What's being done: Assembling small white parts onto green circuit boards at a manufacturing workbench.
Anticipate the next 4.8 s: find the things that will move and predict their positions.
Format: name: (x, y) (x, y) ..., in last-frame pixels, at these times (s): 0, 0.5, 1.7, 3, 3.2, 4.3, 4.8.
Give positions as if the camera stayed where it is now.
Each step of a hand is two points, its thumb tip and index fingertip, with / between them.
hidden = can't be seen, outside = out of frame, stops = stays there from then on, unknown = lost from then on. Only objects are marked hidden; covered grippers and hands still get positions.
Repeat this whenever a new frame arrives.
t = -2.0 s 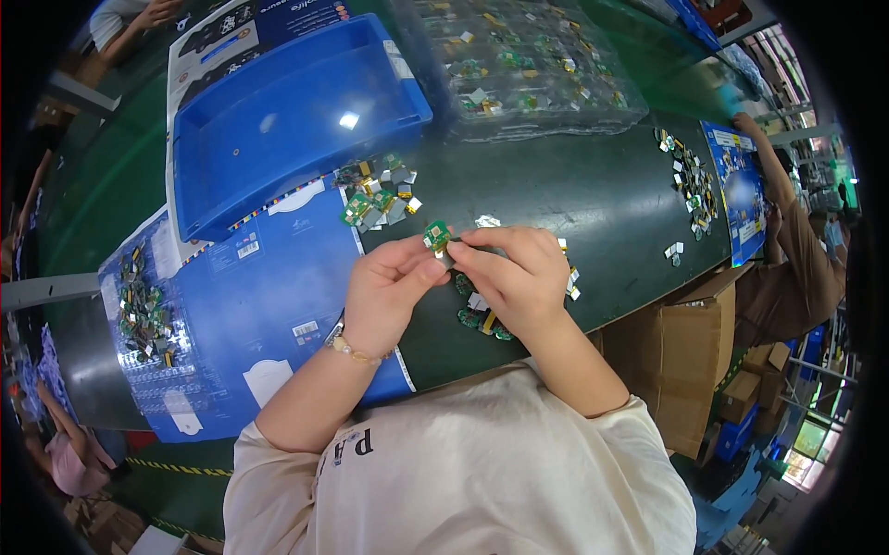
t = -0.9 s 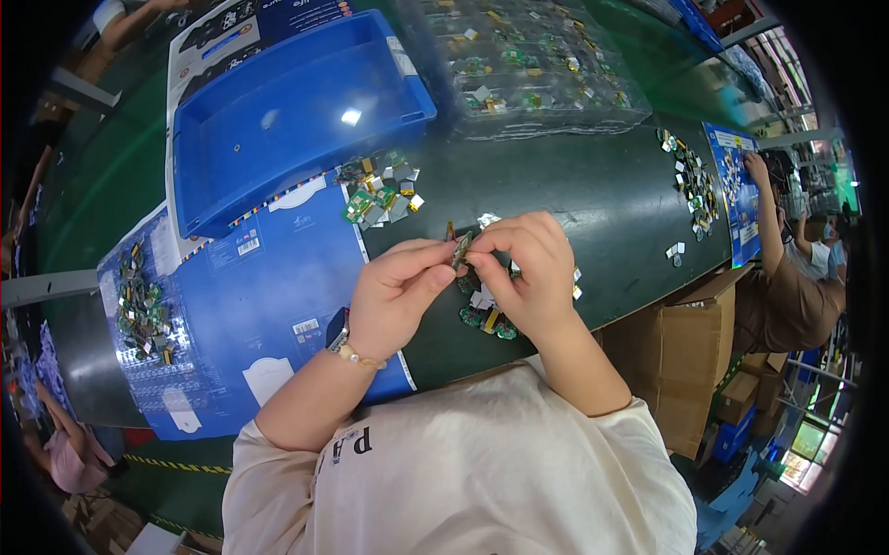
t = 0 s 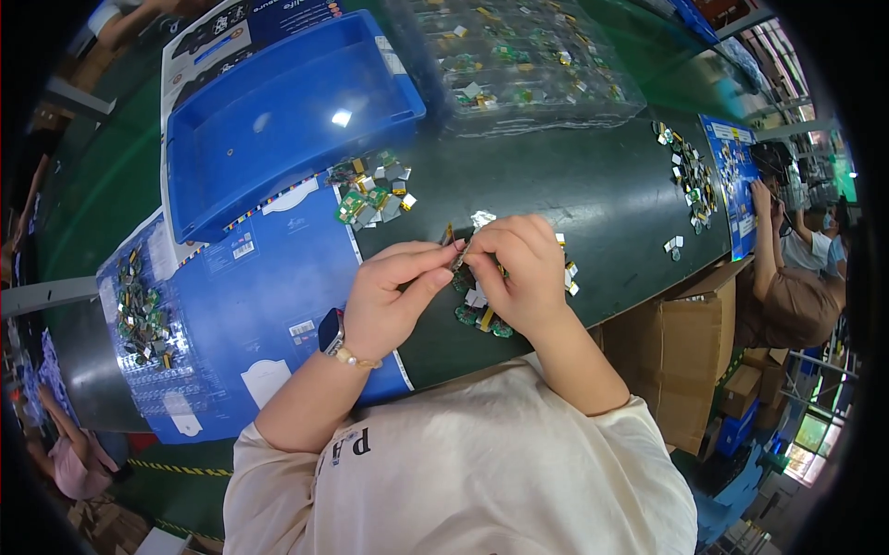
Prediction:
green circuit board with white part: (458, 254) (433, 234) (435, 238) (455, 252) (455, 255) (410, 216) (412, 225)
left hand: (445, 278)/(455, 248) (427, 252)/(437, 231) (427, 258)/(440, 245) (445, 277)/(447, 256) (446, 276)/(451, 255) (396, 224)/(414, 207) (403, 233)/(418, 214)
right hand: (473, 254)/(481, 252) (467, 269)/(474, 262) (463, 263)/(466, 248) (473, 252)/(481, 250) (473, 253)/(482, 250) (490, 224)/(494, 224) (491, 220)/(494, 197)

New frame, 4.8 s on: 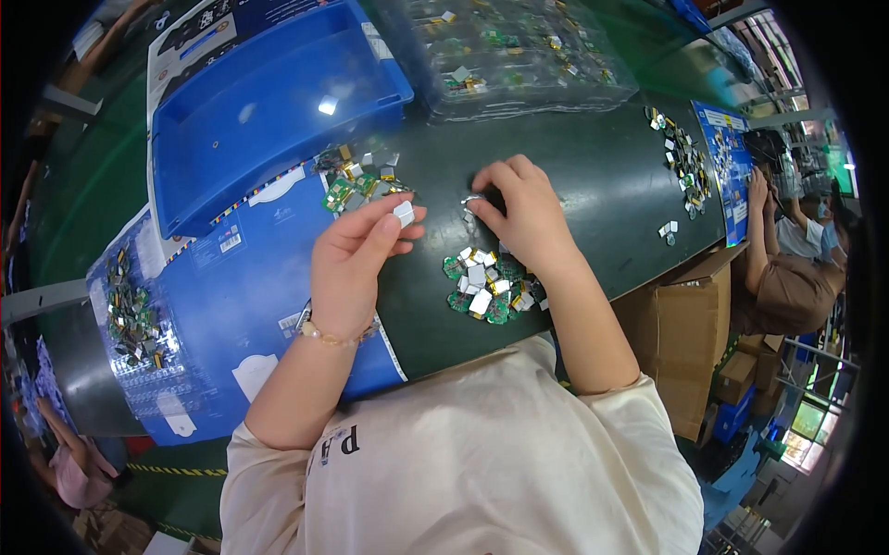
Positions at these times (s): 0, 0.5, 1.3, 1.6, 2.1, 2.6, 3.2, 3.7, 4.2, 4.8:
green circuit board with white part: (401, 210) (422, 226) (407, 212) (410, 212) (412, 215) (432, 241) (449, 242) (452, 243) (447, 236) (444, 235)
left hand: (392, 218)/(407, 198) (385, 228)/(424, 221) (388, 217)/(412, 200) (388, 214)/(413, 200) (392, 217)/(417, 201) (407, 236)/(438, 231) (424, 240)/(439, 232) (422, 243)/(440, 237) (414, 235)/(435, 228) (414, 234)/(434, 227)
right hand: (483, 204)/(486, 181) (459, 223)/(448, 221) (487, 191)/(495, 190) (485, 203)/(495, 201) (483, 204)/(510, 198) (475, 198)/(463, 194) (455, 253)/(463, 246) (457, 255)/(471, 249) (453, 247)/(466, 243) (447, 248)/(471, 245)

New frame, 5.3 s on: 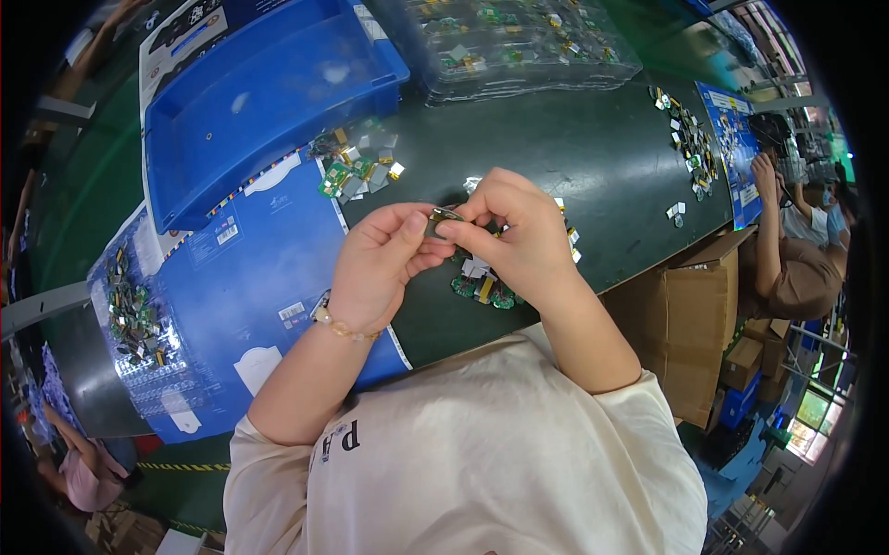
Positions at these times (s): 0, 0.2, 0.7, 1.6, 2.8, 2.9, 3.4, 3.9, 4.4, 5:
green circuit board with white part: (443, 221) (444, 216) (443, 204) (432, 211) (352, 184) (354, 181) (344, 175) hidden hidden hidden
green circuit board with white part: hidden hidden hidden hidden hidden hidden (476, 233) (454, 221) (387, 190) (439, 211)
left hand: (414, 215)/(435, 211) (421, 219)/(435, 219) (416, 218)/(436, 216) (407, 230)/(443, 209) (345, 189)/(369, 172) (342, 192)/(368, 180) (345, 192)/(378, 161) (435, 227)/(461, 228) (376, 194)/(393, 174) (418, 208)/(439, 194)
right hand: (447, 230)/(471, 222) (449, 226)/(473, 217) (450, 216)/(454, 185) (441, 242)/(469, 213) (544, 212)/(551, 179) (528, 239)/(527, 213) (494, 258)/(479, 250) (467, 240)/(483, 236) (453, 226)/(403, 197) (419, 135)/(379, 92)

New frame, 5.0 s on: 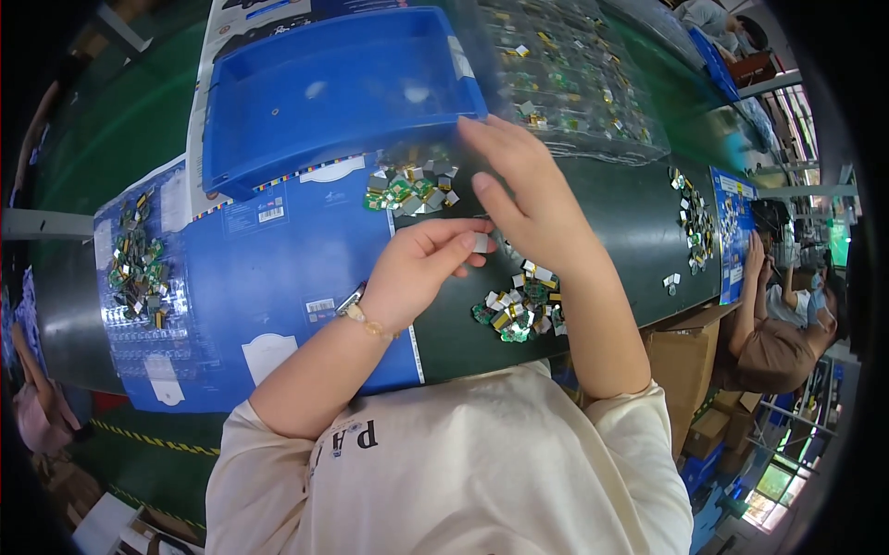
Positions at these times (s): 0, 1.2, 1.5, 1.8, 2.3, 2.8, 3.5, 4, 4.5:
green circuit board with white part: (485, 243) (502, 282) (501, 285) (506, 273) (495, 264) (494, 259) (489, 256) (487, 254) (489, 247)
left hand: (469, 236)/(486, 228) (489, 275)/(497, 263) (487, 276)/(496, 265) (481, 268)/(491, 265) (468, 251)/(485, 249) (468, 246)/(483, 247) (465, 241)/(481, 244) (461, 240)/(480, 246) (470, 247)/(479, 243)
right hand: (492, 173)/(469, 126) (514, 276)/(521, 267) (510, 289)/(524, 278) (507, 283)/(519, 281) (499, 273)/(520, 269) (497, 268)/(516, 268) (494, 262)/(513, 265) (493, 261)/(511, 263) (493, 255)/(512, 256)

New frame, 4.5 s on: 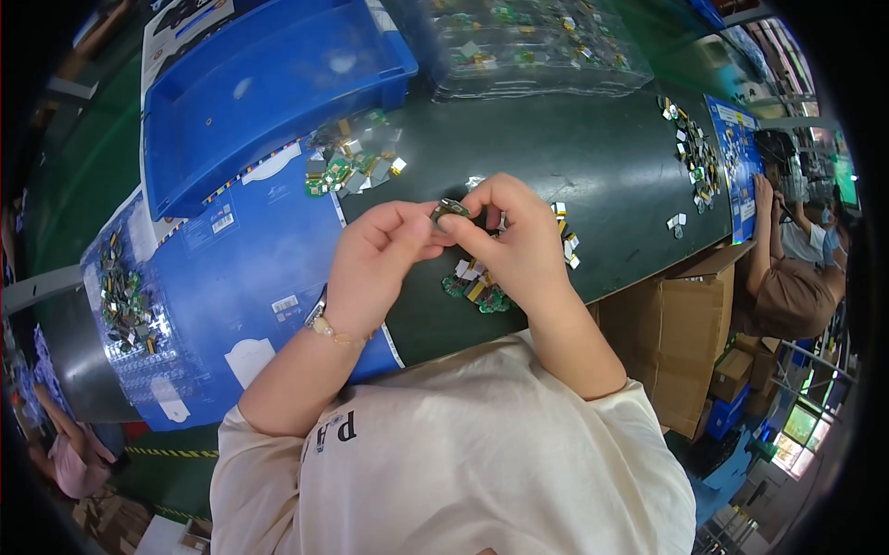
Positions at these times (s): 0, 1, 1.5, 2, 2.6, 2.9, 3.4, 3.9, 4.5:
green circuit board with white part: (447, 212) (427, 192) (442, 201) (418, 186) (413, 185) (410, 184) (422, 194) (442, 210) (431, 198)
left hand: (424, 217)/(437, 210) (405, 216)/(423, 193) (427, 223)/(438, 206) (402, 206)/(425, 187) (406, 211)/(425, 186) (399, 213)/(416, 186) (413, 220)/(429, 194) (432, 243)/(434, 218) (418, 228)/(425, 203)
right hand: (453, 221)/(476, 218) (455, 211)/(463, 200) (465, 213)/(474, 203) (458, 223)/(464, 215) (451, 216)/(445, 199) (444, 215)/(441, 192) (458, 211)/(462, 204) (468, 215)/(471, 210) (462, 232)/(468, 232)

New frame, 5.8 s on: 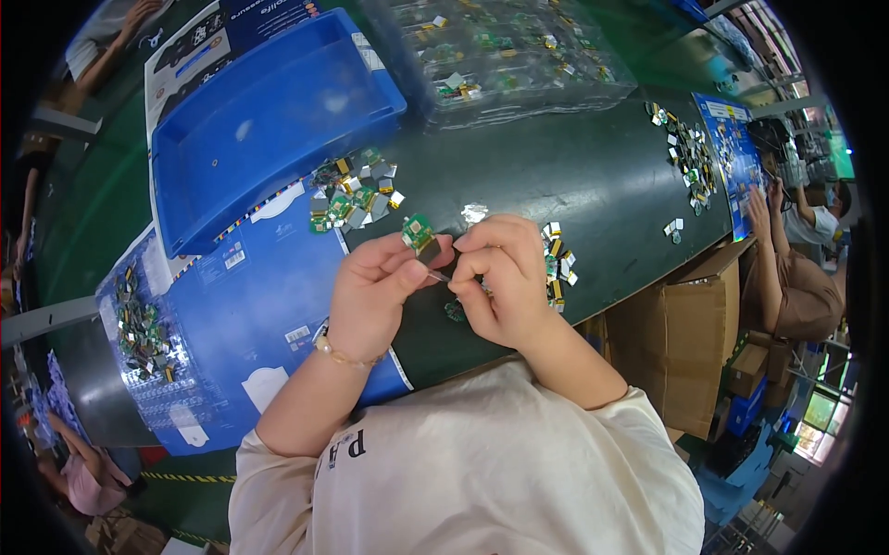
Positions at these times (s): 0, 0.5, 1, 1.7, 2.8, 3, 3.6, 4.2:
green circuit board with white part: (421, 239) (398, 212) (381, 213) (373, 202) hidden hidden hidden hidden
green circuit board with white part: hidden hidden hidden (564, 255) (457, 274) (456, 273) (449, 262) (445, 251)
left hand: (418, 266)/(423, 233) (391, 238)/(400, 214) (371, 232)/(388, 224) (335, 226)/(371, 203) (447, 274)/(463, 275) (450, 277)/(463, 268) (437, 267)/(449, 239) (431, 257)/(449, 238)
right hand: (458, 272)/(467, 272) (485, 210)/(488, 195) (493, 204)/(493, 171) (562, 267)/(568, 248) (471, 277)/(464, 259) (466, 268)/(455, 253) (462, 273)/(457, 261) (463, 260)/(466, 246)

